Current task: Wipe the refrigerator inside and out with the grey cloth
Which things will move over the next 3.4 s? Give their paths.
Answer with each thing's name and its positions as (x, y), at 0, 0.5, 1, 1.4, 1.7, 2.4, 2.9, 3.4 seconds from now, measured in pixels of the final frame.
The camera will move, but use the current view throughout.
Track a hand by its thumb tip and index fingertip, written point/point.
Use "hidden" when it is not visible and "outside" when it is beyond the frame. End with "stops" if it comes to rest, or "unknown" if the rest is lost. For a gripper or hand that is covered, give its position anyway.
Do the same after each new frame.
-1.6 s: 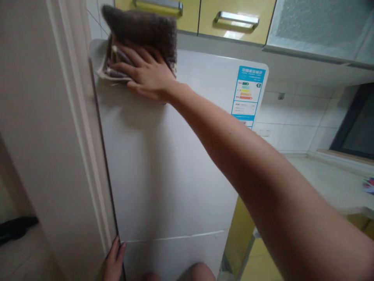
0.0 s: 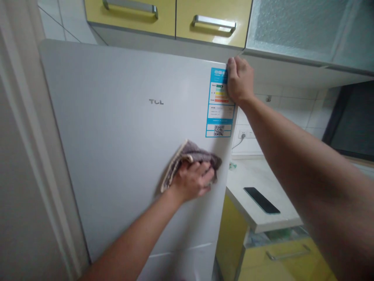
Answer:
grey cloth: (191, 164) (108, 224) (170, 90) (206, 211) (185, 187) (88, 79) (204, 157) (132, 240)
left hand: (205, 184)/(210, 172) (124, 231)/(131, 223) (207, 117)/(200, 98) (220, 225)/(217, 226) unknown
right hand: (233, 58)/(227, 73) (235, 58)/(229, 71) (236, 59)/(234, 71) stops

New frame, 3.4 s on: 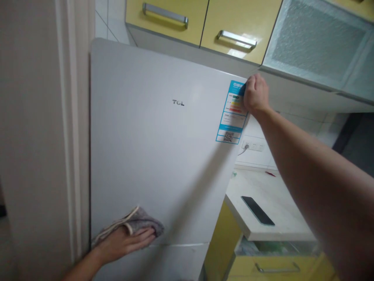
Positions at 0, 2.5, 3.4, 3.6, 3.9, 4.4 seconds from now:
grey cloth: (131, 226) (183, 225) (179, 63) (182, 65) (132, 52) (132, 59)
left hand: (137, 238)/(153, 237) (186, 244)/(201, 239) (205, 64)/(182, 54) (212, 56)/(182, 54) (163, 42)/(131, 38) (160, 43)/(134, 39)

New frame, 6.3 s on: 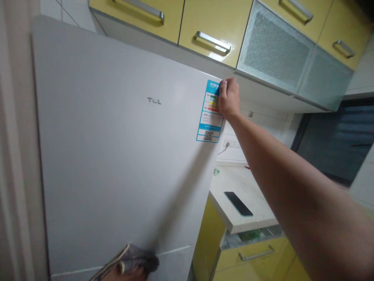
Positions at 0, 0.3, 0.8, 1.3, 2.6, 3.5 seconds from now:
grey cloth: (152, 215) (96, 234) (172, 88) (137, 236) (114, 221) (205, 169)
right hand: (223, 78)/(221, 85) (225, 78)/(222, 84) (230, 77)/(222, 86) (228, 82)/(223, 87) (229, 80)/(224, 88) (234, 70)/(224, 87)

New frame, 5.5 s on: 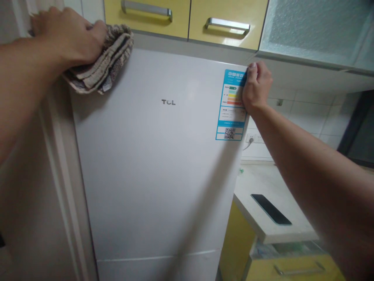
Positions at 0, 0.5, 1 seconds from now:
white upper refrigerator door: (161, 158) (157, 161) (153, 165)

